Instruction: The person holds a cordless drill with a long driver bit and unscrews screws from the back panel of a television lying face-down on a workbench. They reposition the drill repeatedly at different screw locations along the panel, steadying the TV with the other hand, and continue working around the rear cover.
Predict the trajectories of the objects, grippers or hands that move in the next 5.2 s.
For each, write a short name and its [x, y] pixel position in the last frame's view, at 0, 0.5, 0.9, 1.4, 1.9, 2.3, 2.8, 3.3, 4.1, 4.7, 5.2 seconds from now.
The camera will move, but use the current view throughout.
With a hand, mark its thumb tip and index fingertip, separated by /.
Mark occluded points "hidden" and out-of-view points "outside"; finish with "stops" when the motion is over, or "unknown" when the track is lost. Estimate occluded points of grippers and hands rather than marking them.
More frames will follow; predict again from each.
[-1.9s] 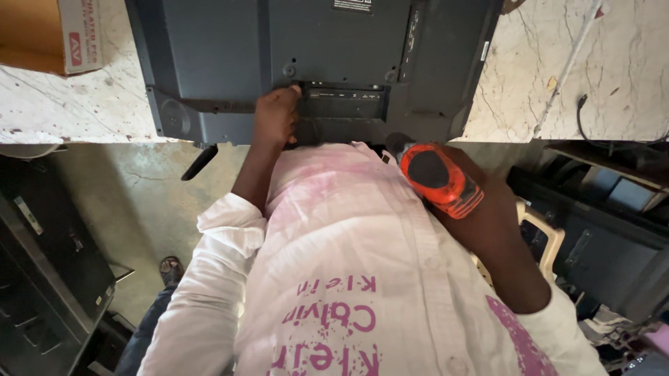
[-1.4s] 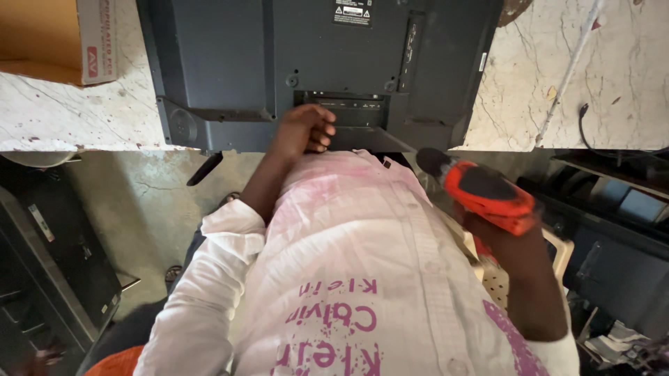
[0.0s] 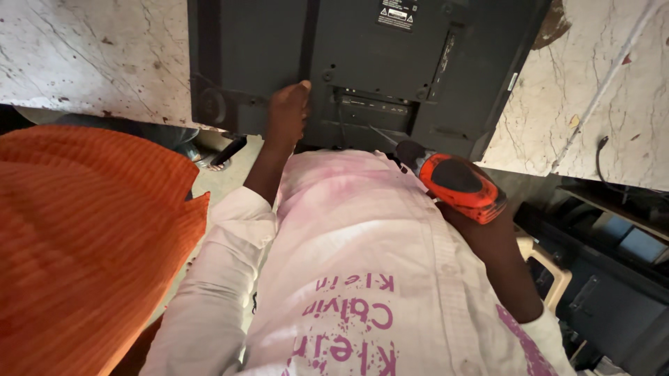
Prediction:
orange and black cordless drill: [456, 184] [456, 185] [456, 186] [453, 187] [449, 187] [440, 189] [433, 167] [437, 165] [499, 159] [512, 148] [522, 139]
left hand: [306, 83]/[301, 106] [308, 84]/[303, 105] [309, 83]/[304, 104] [309, 83]/[304, 106] [310, 82]/[307, 104] [311, 83]/[309, 104] [311, 82]/[311, 103] [311, 79]/[311, 102] [333, 73]/[340, 94] outside [347, 84]/[356, 88]
right hand: [439, 206]/[446, 165] [439, 206]/[447, 168] [438, 204]/[449, 168] [438, 204]/[449, 170] [436, 203]/[446, 165] [423, 197]/[433, 155] [419, 179]/[423, 135] [424, 181]/[427, 134] [474, 175]/[469, 158] unknown

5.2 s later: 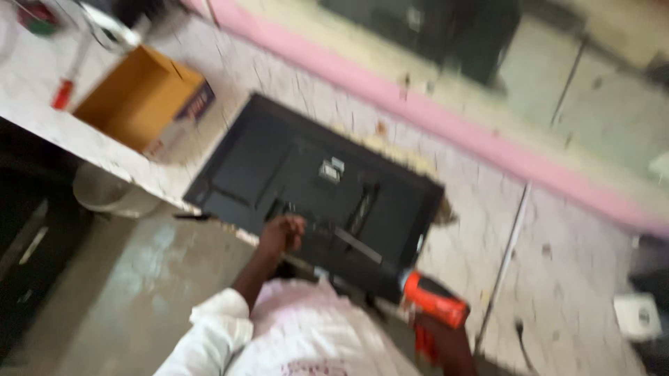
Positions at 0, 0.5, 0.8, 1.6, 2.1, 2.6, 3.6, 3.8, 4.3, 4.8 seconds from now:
orange and black cordless drill: [432, 299] [436, 361] outside [391, 316] [372, 283] [379, 295] [412, 315] [441, 352] outside outside
left hand: [297, 218]/[303, 223] [327, 266]/[322, 271] [321, 262]/[305, 273] [320, 261]/[311, 275] [327, 263]/[317, 277] [328, 265]/[316, 277] [324, 262]/[312, 273] [324, 260]/[317, 275] [350, 268]/[332, 281] [349, 269]/[333, 275]
right hand: [416, 316]/[415, 303] [412, 366]/[414, 355] outside/[421, 374] [376, 333]/[392, 289] [365, 298]/[376, 264] [368, 311]/[382, 272] [398, 341]/[397, 321] outside/[419, 350] outside outside

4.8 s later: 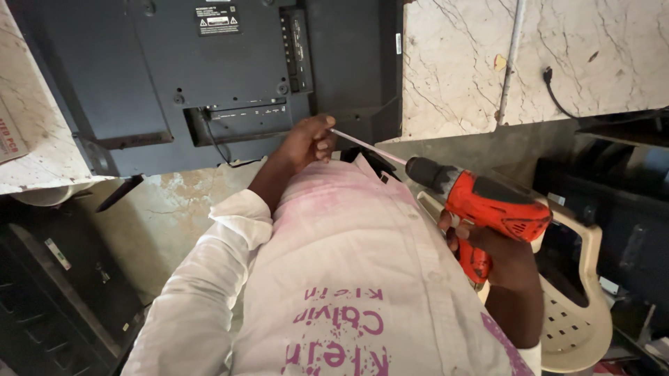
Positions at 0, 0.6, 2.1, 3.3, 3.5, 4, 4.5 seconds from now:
orange and black cordless drill: [493, 205] [493, 206] [413, 157] [519, 190] [522, 196] [512, 178] [495, 154]
left hand: [329, 118]/[316, 134] [308, 114]/[299, 116] [315, 93]/[314, 108] [348, 97]/[351, 125] [364, 100]/[357, 127] [332, 96]/[330, 119] [325, 98]/[328, 122]
right hand: [464, 230]/[455, 211] [467, 232]/[463, 208] [400, 180]/[407, 127] [489, 215]/[483, 185] [490, 220]/[486, 193] [491, 202]/[495, 180] [481, 179]/[481, 162]

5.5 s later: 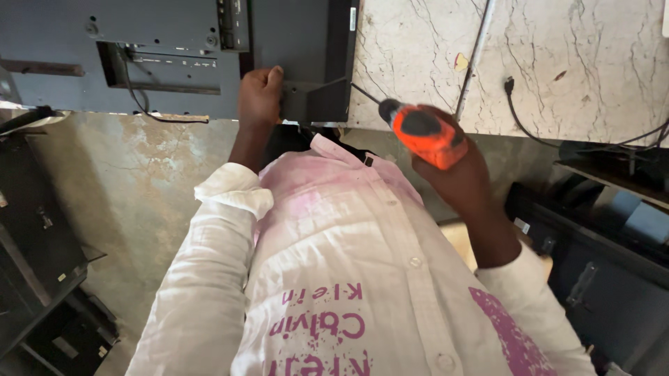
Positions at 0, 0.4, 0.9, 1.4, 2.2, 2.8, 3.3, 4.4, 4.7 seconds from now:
orange and black cordless drill: [426, 135] [407, 93] [416, 85] [423, 95] [511, 174] [480, 183] [434, 183] [408, 173] [388, 138]
left hand: [278, 67]/[278, 95] [282, 64]/[280, 92] [288, 67]/[286, 87] [296, 70]/[291, 85] [331, 57]/[336, 93] [280, 42]/[281, 67] [294, 38]/[293, 62] [299, 44]/[293, 67] [299, 43]/[297, 68]
right hand: [413, 156]/[422, 112] [399, 128]/[401, 82] [407, 121]/[410, 77] [406, 129]/[411, 94] [482, 194]/[477, 166] [456, 204]/[450, 183] [417, 208]/[412, 194] [399, 192]/[409, 149] [387, 167]/[385, 121]

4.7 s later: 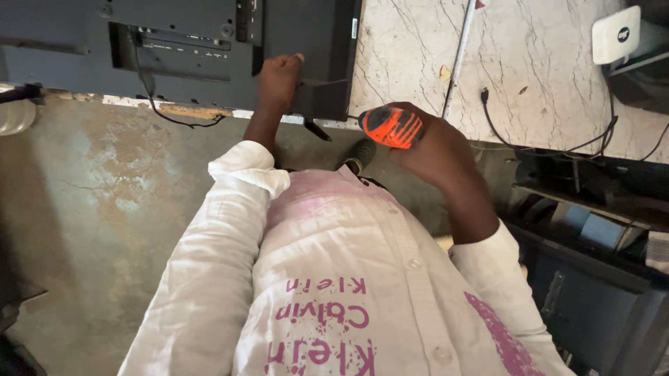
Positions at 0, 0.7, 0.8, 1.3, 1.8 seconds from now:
orange and black cordless drill: [392, 126] [394, 119] [394, 117] [442, 131] [493, 156]
bunch of small dark screws: hidden [282, 79] [286, 81] [291, 89] hidden
left hand: [301, 51]/[297, 74] [251, 56]/[290, 44] [253, 59]/[294, 48] [269, 66]/[302, 60] [308, 78]/[320, 93]
right hand: [392, 153]/[389, 111] [397, 148]/[390, 105] [397, 146]/[389, 105] [437, 158]/[430, 132] [469, 186]/[459, 161]

